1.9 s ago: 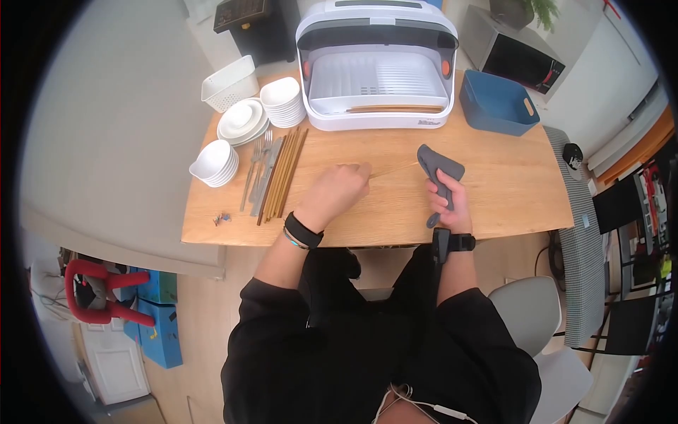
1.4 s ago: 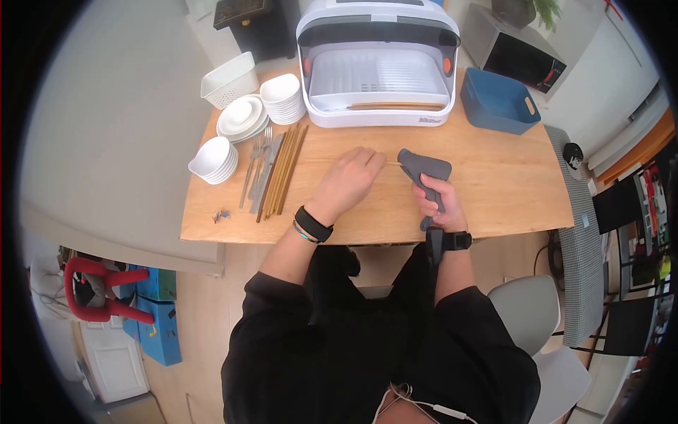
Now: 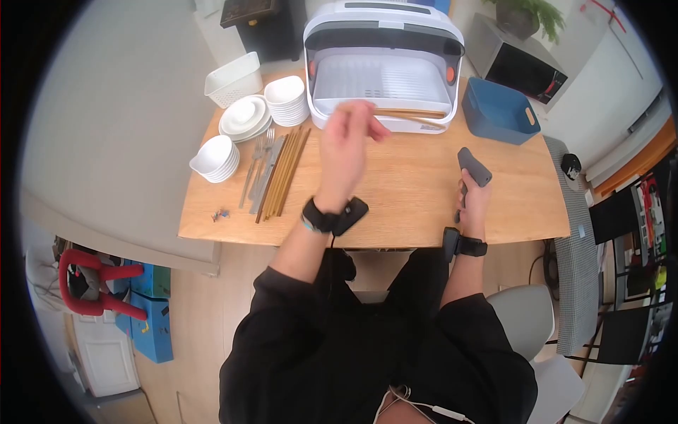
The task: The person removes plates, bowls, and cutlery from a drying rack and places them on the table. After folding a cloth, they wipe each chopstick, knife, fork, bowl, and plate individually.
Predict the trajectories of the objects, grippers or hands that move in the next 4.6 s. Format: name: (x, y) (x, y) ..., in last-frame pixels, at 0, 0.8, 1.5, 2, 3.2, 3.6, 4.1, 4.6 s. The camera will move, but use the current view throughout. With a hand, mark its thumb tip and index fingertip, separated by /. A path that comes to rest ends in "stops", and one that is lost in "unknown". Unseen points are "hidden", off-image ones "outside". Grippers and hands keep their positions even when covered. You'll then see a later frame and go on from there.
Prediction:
gray folded cloth: (474, 172) (476, 177) (462, 176) (453, 176) (429, 175) (424, 165) (460, 148) (489, 167)
dark wooden chopstick: hidden (293, 166) (344, 175) (377, 162) (342, 130) (394, 159) (477, 211) (339, 95)
light wooden chopstick: hidden (287, 167) (340, 171) (380, 161) (395, 159) (421, 163) (481, 184) (397, 106)
left hand: (363, 109)/(371, 107) (293, 157)/(290, 159) (351, 174)/(349, 174) (376, 170)/(381, 161) (348, 133)/(354, 137) (421, 159)/(420, 147) (480, 207)/(488, 203) (351, 98)/(350, 102)
right hand: (465, 171)/(463, 173) (473, 175)/(469, 182) (461, 173)/(456, 185) (449, 176)/(445, 184) (425, 177)/(425, 192) (402, 174)/(403, 176) (459, 154)/(459, 146) (480, 168)/(481, 173)

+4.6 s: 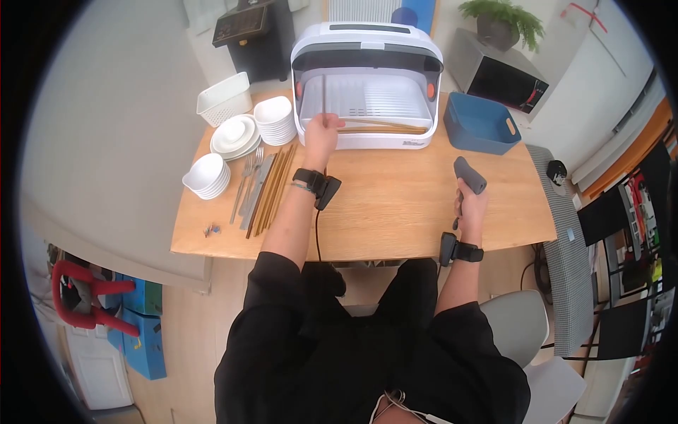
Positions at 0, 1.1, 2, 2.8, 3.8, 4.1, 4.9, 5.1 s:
gray folded cloth: (469, 177) (438, 182) (402, 167) (440, 179) (432, 180) (427, 183) (410, 188) (390, 190)
dark wooden chopstick: (324, 114) (394, 164) (486, 256) (386, 128) hidden hidden hidden hidden
light wooden chopstick: hidden hidden hidden hidden (335, 195) (361, 185) (386, 179) (403, 189)
left hand: (335, 117)/(335, 121) (367, 144)/(364, 122) (488, 259)/(482, 255) (348, 118)/(338, 112) (343, 199)/(339, 195) (355, 187)/(350, 186) (361, 142)/(354, 139) (394, 158)/(390, 149)
right hand: (461, 179)/(462, 184) (431, 186)/(431, 196) (397, 177)/(401, 180) (435, 181)/(434, 189) (431, 177)/(427, 189) (426, 180)/(422, 191) (409, 187)/(408, 198) (370, 193)/(372, 196)

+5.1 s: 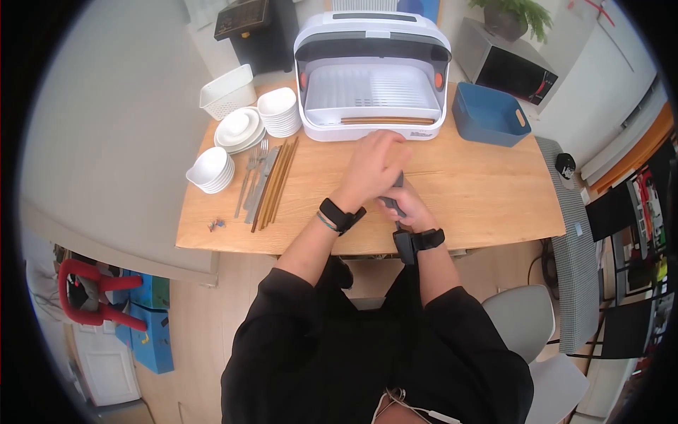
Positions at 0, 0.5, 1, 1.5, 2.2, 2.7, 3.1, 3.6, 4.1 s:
gray folded cloth: (397, 182) (417, 155) (451, 167) (447, 168) (438, 171) (429, 177) (427, 176) (365, 164) (373, 161)
light wooden chopstick: (411, 182) (475, 223) (380, 111) hidden hidden hidden hidden hidden hidden
light wooden chopstick: hidden hidden hidden (289, 171) (360, 186) (357, 166) (401, 168) (408, 166) (436, 170)
left hand: (401, 149)/(397, 140) (486, 252)/(492, 249) (342, 103)/(348, 104) (297, 146)/(290, 139) (368, 186)/(359, 186) (360, 169)/(356, 165) (359, 136)/(352, 129) (429, 182)/(429, 169) (451, 184)/(450, 176)
right hand: (377, 185)/(379, 189) (408, 160)/(413, 170) (448, 166)/(444, 176) (443, 167)/(439, 175) (435, 171)/(433, 182) (427, 179)/(426, 188) (425, 180)/(423, 189) (370, 173)/(372, 186) (368, 174)/(381, 184)

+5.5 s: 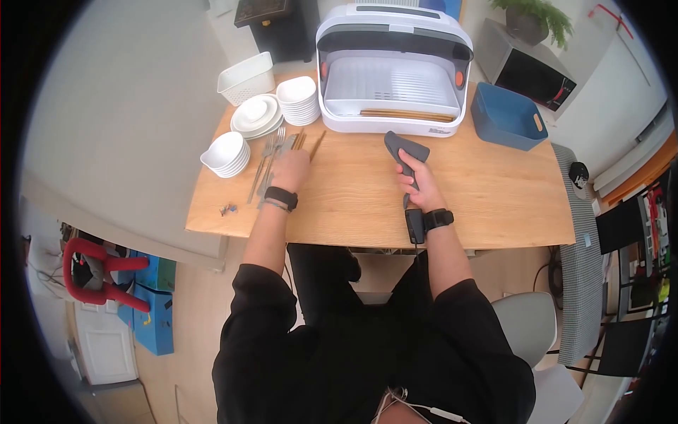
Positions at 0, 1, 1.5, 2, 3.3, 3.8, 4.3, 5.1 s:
dark wooden chopstick: (302, 170) (343, 163) (338, 152) (358, 137) (469, 183) (415, 100) (411, 115) hidden
light wooden chopstick: (293, 167) (333, 167) (335, 152) (297, 120) (502, 208) (365, 71) (355, 112) (346, 134)
left hand: (303, 161)/(300, 164) (337, 174)/(344, 163) (338, 160)/(348, 148) (300, 118)/(297, 116) (510, 223)/(507, 218) (376, 69)/(374, 72) (360, 111)/(355, 109) (355, 137)/(349, 139)

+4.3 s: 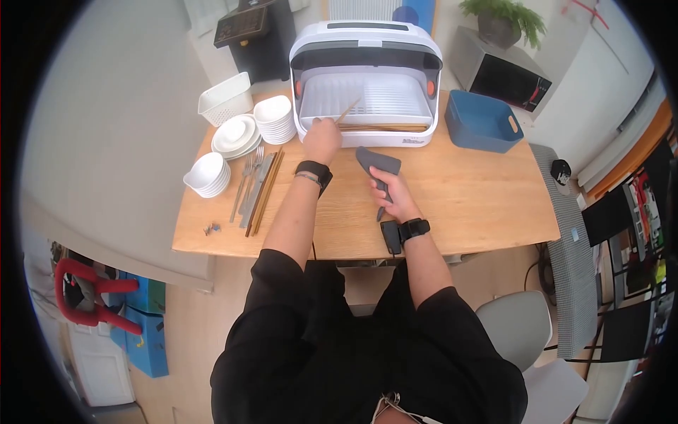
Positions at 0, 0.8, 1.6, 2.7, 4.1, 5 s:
light wooden chopstick: (329, 128) (320, 150) (337, 150) (469, 238) hidden hidden
light wooden chopstick: hidden hidden hidden hidden (293, 188) (308, 173)
light wooden chopstick: hidden hidden hidden hidden (294, 189) (312, 186)
light wooden chopstick: hidden hidden hidden hidden (296, 191) (310, 193)
left hand: (334, 127)/(330, 126) (330, 153)/(324, 155) (306, 118)/(302, 113) (483, 264)/(484, 259) (299, 180)/(298, 180) (316, 173)/(322, 166)
right hand: (372, 168)/(375, 174) (387, 160)/(383, 170) (378, 168)/(376, 176) stops

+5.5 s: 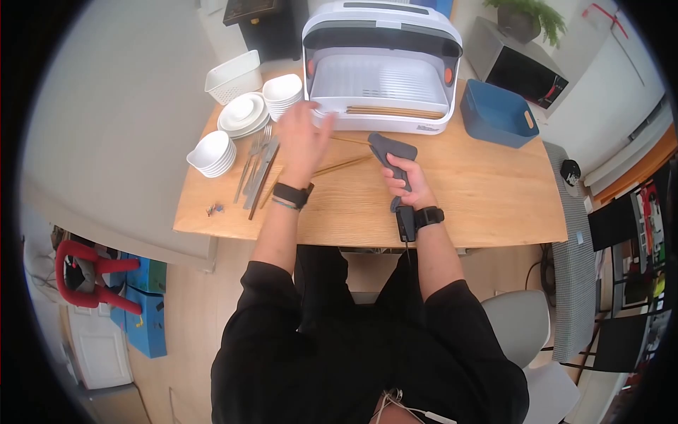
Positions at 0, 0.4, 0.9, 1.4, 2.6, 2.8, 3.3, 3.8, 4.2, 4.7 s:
light wooden chopstick: (358, 142) (408, 154) (463, 189) (388, 95) hidden hidden hidden hidden hidden hidden
light wooden chopstick: (323, 169) (323, 169) (323, 169) (323, 169) (316, 159) (320, 153) (351, 143) (397, 156) (448, 176) (486, 204)
left hand: (332, 114)/(315, 105) (404, 133)/(393, 125) (494, 215)/(495, 213) (365, 81)/(354, 70) (338, 155)/(334, 154) (335, 150)/(334, 147) (365, 143)/(362, 131) (394, 129)/(386, 117) (457, 191)/(456, 186) (507, 227)/(543, 219)

